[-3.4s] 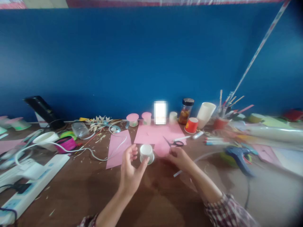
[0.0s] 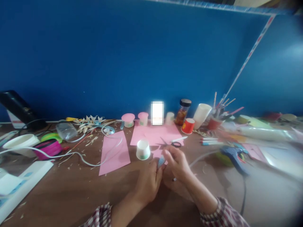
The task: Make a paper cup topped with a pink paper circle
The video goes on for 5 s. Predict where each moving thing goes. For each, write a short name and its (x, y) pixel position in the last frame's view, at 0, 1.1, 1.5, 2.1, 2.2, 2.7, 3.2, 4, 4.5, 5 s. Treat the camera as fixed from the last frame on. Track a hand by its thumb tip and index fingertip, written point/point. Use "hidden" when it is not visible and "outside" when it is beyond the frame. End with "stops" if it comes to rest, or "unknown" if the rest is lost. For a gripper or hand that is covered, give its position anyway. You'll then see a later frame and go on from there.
white glue stick: (161, 162) (163, 159) (160, 158) (161, 169) (160, 168) (159, 167) (152, 159) (151, 156) (152, 156) (134, 157)
left hand: (163, 165)/(165, 169) (158, 160)/(159, 154) (152, 154)/(156, 156) (156, 161)/(162, 158) (157, 160)/(162, 158) (157, 159)/(161, 161) (145, 151)/(153, 149) (155, 155)/(154, 152) (157, 157)/(159, 154) (135, 154)/(135, 156)
right hand: (164, 150)/(164, 158) (170, 148)/(167, 151) (165, 150)/(160, 160) (162, 159)/(157, 173) (162, 158)/(158, 172) (162, 159)/(158, 173) (163, 160)/(155, 177) (153, 166)/(157, 173) (158, 161)/(157, 179) (159, 189)/(161, 198)

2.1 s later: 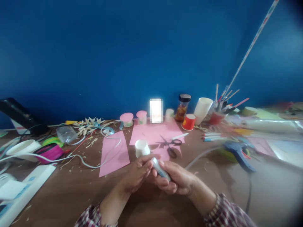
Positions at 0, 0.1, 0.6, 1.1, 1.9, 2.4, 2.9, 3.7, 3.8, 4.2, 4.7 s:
white glue stick: (160, 169) (159, 168) (158, 167) (150, 159) (150, 156) (150, 157) (129, 161) (136, 169) (137, 170) (135, 168) (133, 165)
translucent glue stick cap: hidden hidden hidden hidden hidden hidden hidden (158, 184) (158, 185) (155, 185) (163, 172)
left hand: (153, 162)/(160, 159) (153, 161)/(160, 159) (154, 160)/(159, 162) (141, 153)/(150, 149) (151, 156)/(151, 153) (153, 158)/(157, 154) (128, 157)/(129, 159) (134, 161)/(137, 161) (133, 162)/(136, 163) (134, 162)/(135, 164) (133, 160)/(132, 158)
right hand: (159, 159)/(154, 174) (159, 159)/(155, 174) (158, 160)/(155, 174) (160, 160)/(153, 178) (151, 167)/(155, 174) (154, 163)/(155, 181) (156, 191)/(159, 200) (156, 192)/(153, 191) (155, 193)/(153, 193) (155, 194)/(149, 179) (166, 176)/(160, 170)

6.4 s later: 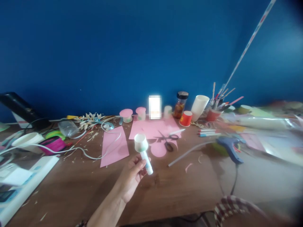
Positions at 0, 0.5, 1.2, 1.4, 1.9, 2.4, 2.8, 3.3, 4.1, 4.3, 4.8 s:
white glue stick: (147, 163) (151, 159) (153, 149) (153, 149) (169, 141) (163, 146) (161, 148) (160, 149) (161, 148) (159, 149) (162, 148)
left hand: (147, 160)/(147, 159) (152, 155)/(152, 152) (151, 146)/(152, 143) (152, 147)/(153, 144) (151, 152)/(154, 152) (157, 164)/(158, 158) stops

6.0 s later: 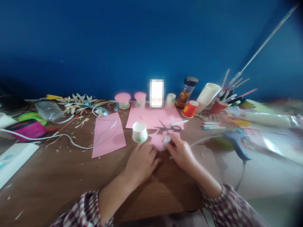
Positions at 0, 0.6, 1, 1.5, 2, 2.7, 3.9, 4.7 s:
pink paper circle: (158, 141) (157, 146) (155, 148) (154, 147) (156, 150) (163, 137) (159, 136) (160, 136)
white glue stick: (166, 141) (178, 125) (172, 120) (165, 114) stops
left hand: (158, 158)/(157, 152) (154, 152)/(152, 154) (148, 151)/(145, 150) (148, 150)/(147, 146) (150, 153)/(150, 150) (164, 143)/(161, 142) (163, 141)/(160, 140) (166, 144)/(162, 138)
right hand: (165, 143)/(163, 140) (177, 127)/(178, 122) (174, 121)/(171, 121) (161, 144)/(161, 141) (163, 146)/(161, 144) (167, 136)/(168, 136) (164, 136)/(166, 137) (164, 139)/(164, 137)

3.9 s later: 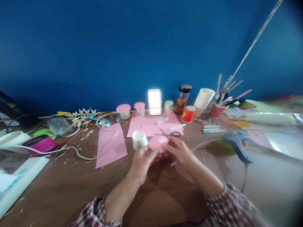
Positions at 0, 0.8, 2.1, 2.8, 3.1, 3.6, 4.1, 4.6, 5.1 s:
left hand: (161, 148)/(159, 148) (164, 151)/(161, 145) (161, 150)/(162, 150) (162, 150)/(162, 151) (162, 150)/(163, 152) (135, 138)/(131, 135) (143, 143)/(137, 133) (140, 142)/(136, 133) (143, 145)/(138, 134)
right hand: (162, 143)/(165, 144) (162, 146)/(163, 144) (161, 149)/(161, 144) (162, 149)/(164, 143) (162, 149)/(163, 142) (163, 149)/(164, 142) (165, 138)/(163, 134) (158, 125)/(159, 123) (163, 124)/(162, 120)

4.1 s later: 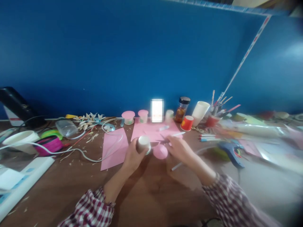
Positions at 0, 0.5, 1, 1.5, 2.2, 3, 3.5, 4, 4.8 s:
white paper cup: (144, 144) (143, 143) (144, 146) (149, 149) (149, 150) (144, 146) (144, 147) (145, 147) (148, 154)
pink paper circle: (160, 151) (160, 151) (160, 151) (160, 151) (160, 151) (160, 151) (159, 156) (157, 149) (150, 144)
white glue stick: (164, 128) (164, 128) (165, 128) (160, 138) (161, 136) (159, 133) (157, 126) stops
left hand: (147, 147)/(142, 138) (145, 145)/(141, 137) (147, 148)/(142, 138) (153, 152)/(150, 142) (153, 152)/(148, 142) (148, 150)/(142, 140) (148, 149)/(141, 140) (149, 150)/(144, 140) (151, 154)/(143, 136)
right hand: (167, 143)/(165, 140) (160, 132)/(161, 130) (166, 130)/(165, 127) (160, 142)/(160, 138) (161, 140)/(161, 137) (162, 135)/(160, 136) (165, 155)/(161, 151) (159, 149)/(159, 141) (151, 143)/(151, 140)

